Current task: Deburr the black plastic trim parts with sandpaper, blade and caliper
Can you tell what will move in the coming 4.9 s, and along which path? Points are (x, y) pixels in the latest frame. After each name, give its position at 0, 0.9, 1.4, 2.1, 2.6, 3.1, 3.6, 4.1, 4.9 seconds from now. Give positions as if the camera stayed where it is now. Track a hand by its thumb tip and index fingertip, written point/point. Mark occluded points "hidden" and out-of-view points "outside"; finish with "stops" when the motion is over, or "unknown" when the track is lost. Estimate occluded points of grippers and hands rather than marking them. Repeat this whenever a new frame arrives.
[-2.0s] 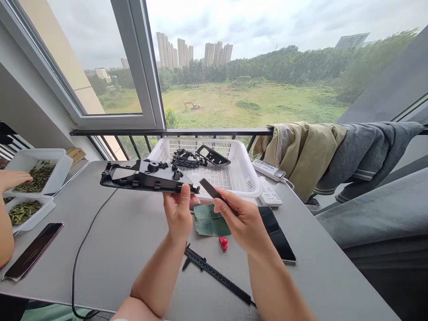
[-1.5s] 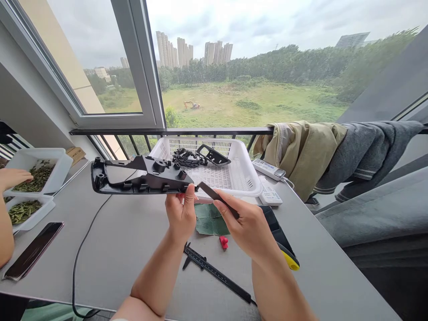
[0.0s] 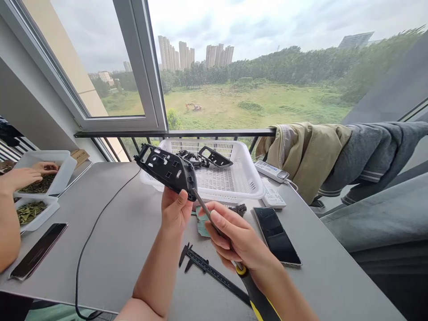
black plastic trim frame: (167, 169) (186, 173) (187, 172) (196, 177) (205, 181) (190, 189) (185, 216) (191, 216) (195, 217)
metal file with black and yellow handle: (237, 264) (244, 256) (240, 247) (241, 228) (236, 227) (242, 215) (249, 261) (245, 267) (248, 257)
left hand: (187, 188)/(181, 171) (191, 196)/(193, 180) (195, 194)/(194, 178) (201, 203)/(204, 181) (202, 195)/(205, 179) (182, 192)/(188, 193) (183, 221)/(185, 219) (188, 220)/(190, 220) (204, 225)/(195, 220)
right hand: (210, 209)/(202, 217) (216, 207)/(205, 208) (222, 202)/(210, 202) (242, 188)/(224, 188) (222, 193)/(218, 197) (232, 196)/(221, 214) (215, 242)/(212, 241) (217, 243)/(211, 239) (225, 235)/(220, 233)

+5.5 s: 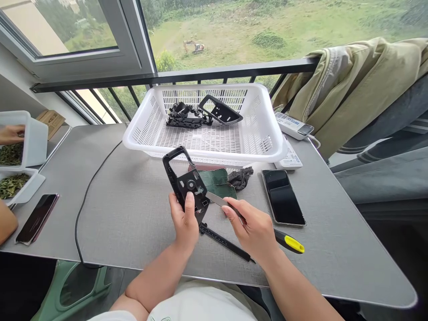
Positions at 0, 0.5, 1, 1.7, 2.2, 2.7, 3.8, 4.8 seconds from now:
black plastic trim frame: (188, 185) (185, 183) (176, 183) (153, 179) (147, 177) (152, 171) (159, 166) (164, 174)
metal file with black and yellow handle: (255, 223) (253, 222) (254, 197) (239, 202) (242, 223) stops
folded maroon sandpaper: (208, 168) (208, 168) (208, 168) (208, 168) (208, 168) (198, 169) (214, 169) (191, 191)
left hand: (188, 192)/(187, 191) (197, 192)/(186, 190) (183, 189)/(176, 186) (161, 184)/(155, 181) (159, 184)/(149, 182) (169, 180)/(155, 178) (175, 177)/(159, 172) (186, 183)/(168, 176)
right hand: (224, 209)/(220, 204) (224, 207)/(219, 202) (242, 187)/(238, 181) (221, 185)/(222, 180) (215, 172)/(217, 165) (206, 172)/(208, 163) (218, 151)/(228, 132) (196, 172)/(198, 161)

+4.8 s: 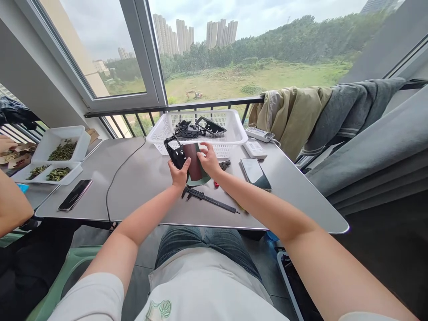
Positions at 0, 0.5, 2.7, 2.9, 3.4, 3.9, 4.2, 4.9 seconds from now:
black plastic trim frame: (176, 153) (180, 154) (187, 168) (197, 174) (196, 195) (193, 197) (193, 193) (194, 193)
folded maroon sandpaper: (193, 161) (197, 162) (295, 164) (235, 170) (210, 183) (211, 182) (207, 180) (207, 179)
left hand: (190, 158)/(178, 157) (191, 160)/(181, 159) (186, 171)/(183, 167) (190, 178)/(195, 170) (199, 166)/(196, 169) (193, 168)/(187, 179) (192, 165)/(187, 179) (192, 168)/(197, 180)
right hand: (196, 152)/(197, 146) (196, 153)/(196, 153) (292, 150)/(297, 158) (232, 156)/(231, 162) (204, 169)/(201, 174) (204, 169)/(205, 177) stops

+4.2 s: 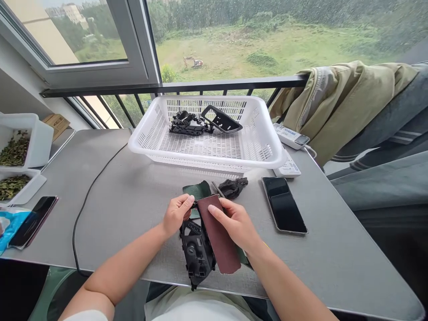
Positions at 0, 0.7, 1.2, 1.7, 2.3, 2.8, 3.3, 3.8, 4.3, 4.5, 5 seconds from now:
black plastic trim frame: (197, 246) (198, 247) (197, 247) (198, 250) (208, 254) (213, 262) (211, 262) (214, 252) (220, 252) (220, 257) (222, 263)
folded maroon sandpaper: (219, 235) (223, 242) (230, 233) (228, 232) (228, 233) (234, 247) (238, 193) (231, 172) (240, 240) (239, 240) (243, 237)
left hand: (195, 197)/(186, 210) (195, 203)/(200, 214) (199, 210)/(204, 211) (198, 209)/(200, 207) (198, 210)/(202, 211) (205, 213)/(205, 217) (202, 208)/(200, 212) (197, 205)/(199, 205) (199, 213)/(200, 211) (199, 217)/(201, 214) (200, 214)/(201, 215)
right hand: (208, 206)/(209, 212) (212, 211)/(213, 222) (219, 204)/(218, 213) (219, 202)/(218, 210) (219, 203)/(218, 211) (214, 216)/(216, 226) (230, 167)/(229, 174) (222, 149)/(223, 156) (212, 209)/(217, 220) (208, 213)/(214, 222) (209, 214)/(216, 222)

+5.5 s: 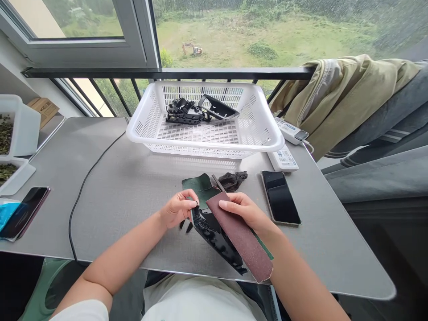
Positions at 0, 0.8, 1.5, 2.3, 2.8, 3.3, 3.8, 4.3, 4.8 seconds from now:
black plastic trim frame: (215, 238) (200, 232) (204, 242) (206, 242) (210, 182) (211, 185) (200, 179) (198, 178) (195, 180)
folded maroon sandpaper: (240, 236) (230, 240) (229, 236) (234, 246) (275, 218) (222, 229) (214, 239) (214, 234) (216, 240)
left hand: (197, 203)/(194, 204) (192, 196)/(199, 194) (203, 205)/(204, 201) (202, 202)/(203, 205) (181, 176)/(180, 180) (195, 192)/(188, 185) (197, 197)/(186, 195) (196, 197)/(185, 196) (196, 198)/(184, 192)
right hand: (217, 203)/(218, 212) (215, 205)/(211, 213) (213, 204)/(211, 211) (215, 212)/(220, 223) (279, 187)/(278, 205) (218, 201)/(216, 210) (213, 206)/(207, 214) stops

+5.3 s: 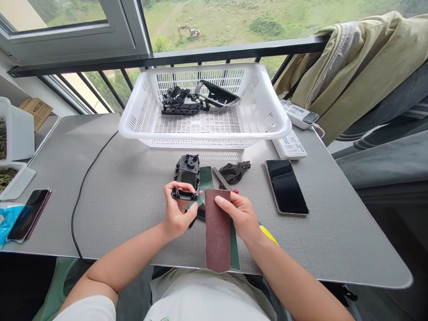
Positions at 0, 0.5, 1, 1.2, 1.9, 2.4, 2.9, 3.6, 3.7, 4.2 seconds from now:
black plastic trim frame: (187, 177) (184, 177) (185, 178) (184, 178) (190, 179) (216, 187) (219, 186) (210, 183) stops
folded maroon sandpaper: (218, 230) (211, 232) (210, 232) (217, 230) (223, 238) (239, 234) (218, 228) (213, 233) (213, 231) (221, 233)
left hand: (198, 201)/(182, 189) (188, 200)/(187, 195) (190, 205)/(192, 197) (196, 201)/(188, 197) (189, 203)/(181, 201) (190, 193)/(187, 189) (201, 195)/(186, 183) (195, 202)/(184, 195) (195, 201)/(184, 194) (186, 194)/(187, 192)
right hand: (214, 197)/(205, 199) (208, 207)/(211, 221) (209, 207)/(209, 219) (213, 200)/(209, 209) (213, 201)/(206, 206) (239, 197)/(233, 204) (221, 204)/(215, 214) (209, 210)/(207, 218) (211, 208)/(209, 218) (216, 204)/(223, 219)

